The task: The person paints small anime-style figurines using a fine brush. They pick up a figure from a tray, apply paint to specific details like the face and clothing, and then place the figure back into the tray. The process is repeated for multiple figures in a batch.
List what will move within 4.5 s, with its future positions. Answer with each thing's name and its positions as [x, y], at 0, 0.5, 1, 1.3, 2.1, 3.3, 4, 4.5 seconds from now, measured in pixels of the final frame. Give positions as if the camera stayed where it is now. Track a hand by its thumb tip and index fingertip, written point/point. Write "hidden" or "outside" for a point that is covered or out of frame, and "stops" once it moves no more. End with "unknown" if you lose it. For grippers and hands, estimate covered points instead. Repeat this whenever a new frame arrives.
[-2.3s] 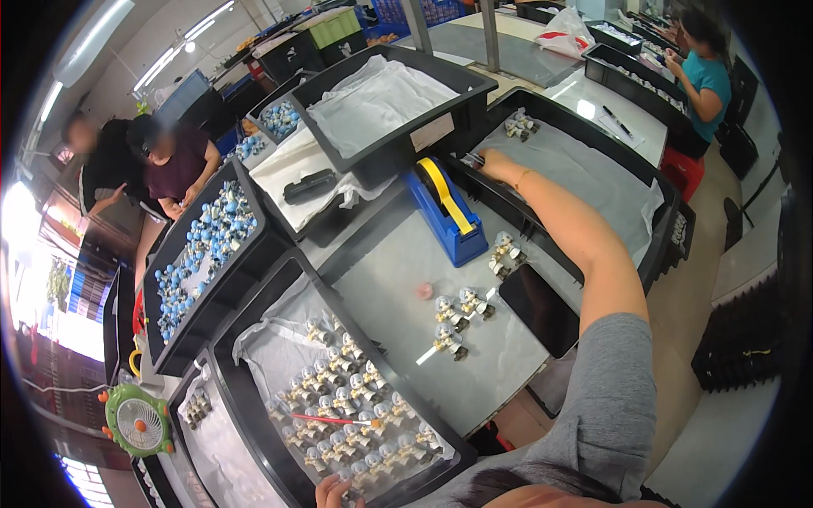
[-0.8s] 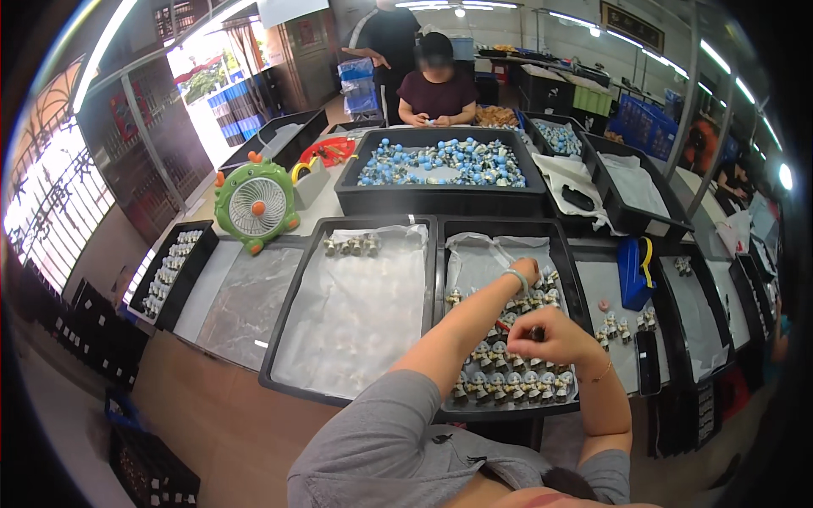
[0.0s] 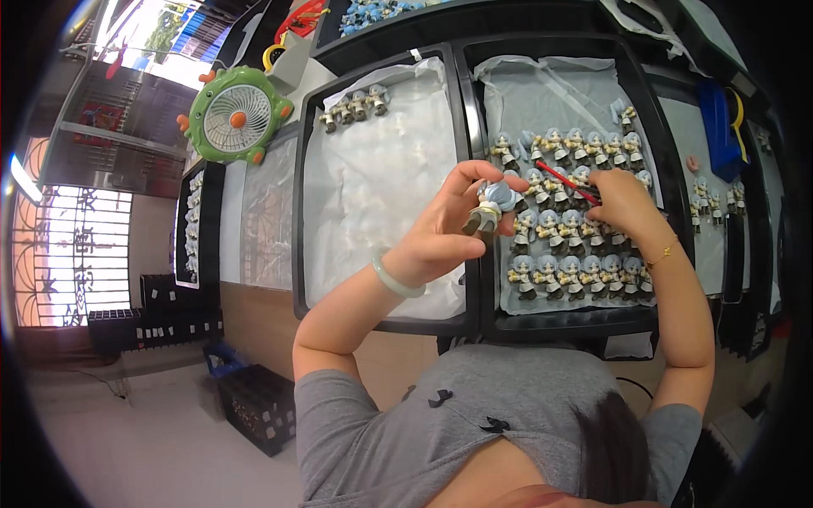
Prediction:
red-handled paintbrush: [568, 183] [572, 169] [630, 148] [638, 158] [616, 206] [658, 177] [646, 173] [594, 139]
thin black hand tool: [592, 193] [605, 190] [654, 169] [661, 180] [653, 223] [666, 198] [628, 200] [582, 171]
silver-haired figurine in white dress: [489, 208] [496, 229] [513, 245] [511, 254] [511, 264] [398, 110] [397, 89] [396, 94]
left hand: [476, 252]/[498, 168] [499, 288]/[505, 173] [507, 278]/[520, 206] [515, 291]/[522, 219] [524, 299]/[506, 239] [420, 132]/[393, 90] [399, 111]/[391, 76] [385, 110]/[390, 81]
right hand: [592, 218]/[600, 197] [603, 199]/[611, 193] [628, 166]/[621, 157] [634, 173]/[628, 162] [622, 226]/[607, 213] [635, 194]/[627, 191] [605, 195]/[599, 194] [569, 173]/[569, 168]

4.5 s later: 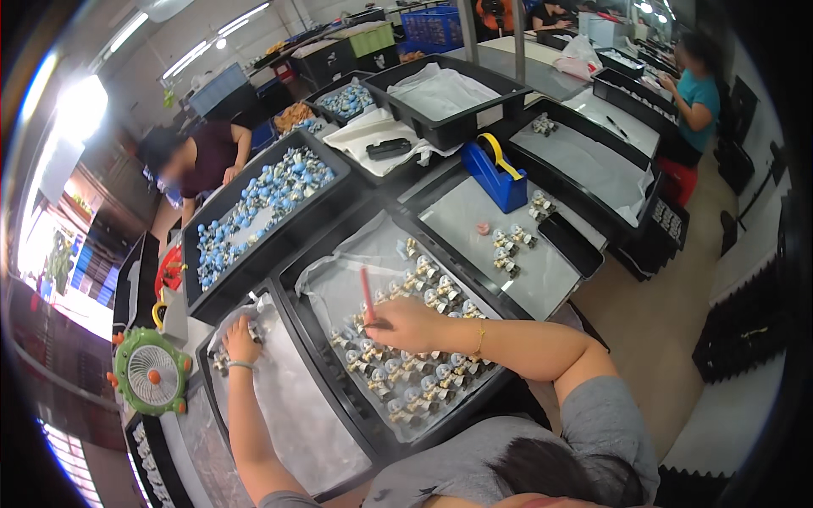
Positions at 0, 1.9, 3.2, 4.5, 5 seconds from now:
red-handled paintbrush: [368, 302] [379, 335] [382, 375] [349, 382] [360, 351]
thin black hand tool: [380, 325] [399, 332] [401, 375] [411, 363] [414, 337]
silver-haired figurine in white dress: [408, 248] [408, 248] [322, 278] [341, 409] [323, 407]
right hand: [370, 335]/[372, 329] [404, 345]/[406, 330] [412, 379]/[414, 369] [385, 370]/[381, 372] [386, 342]/[393, 351]

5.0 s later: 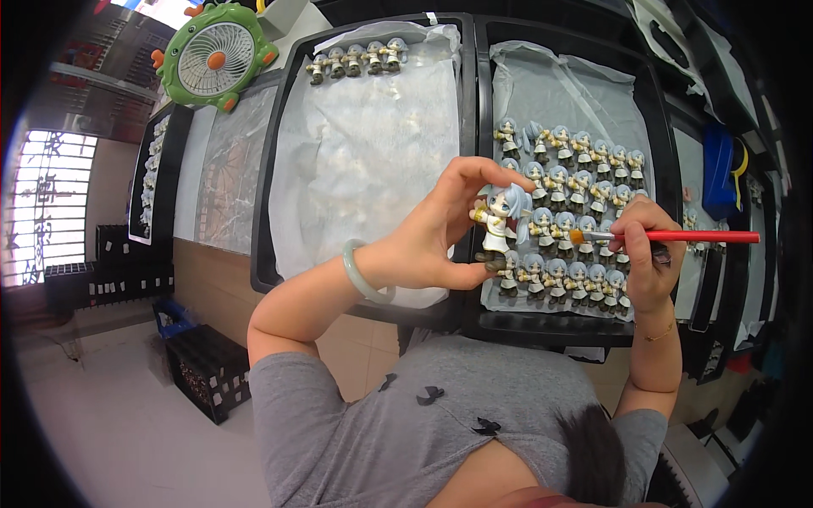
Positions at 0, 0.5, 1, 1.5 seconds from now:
red-handled paintbrush: [667, 236] [568, 194] [555, 207] [556, 218]
thin black hand tool: [659, 253] [573, 214] [565, 224] [587, 113]
silver-haired figurine in white dress: [499, 226] [489, 225] [495, 245] [457, 144]
left hand: [489, 273]/[514, 173] [485, 271]/[511, 185] [491, 265]/[490, 207] [471, 174]/[458, 121]
right hand: [627, 221]/[617, 234] [557, 220]/[571, 210] [551, 234]/[565, 214] [579, 113]/[574, 102]

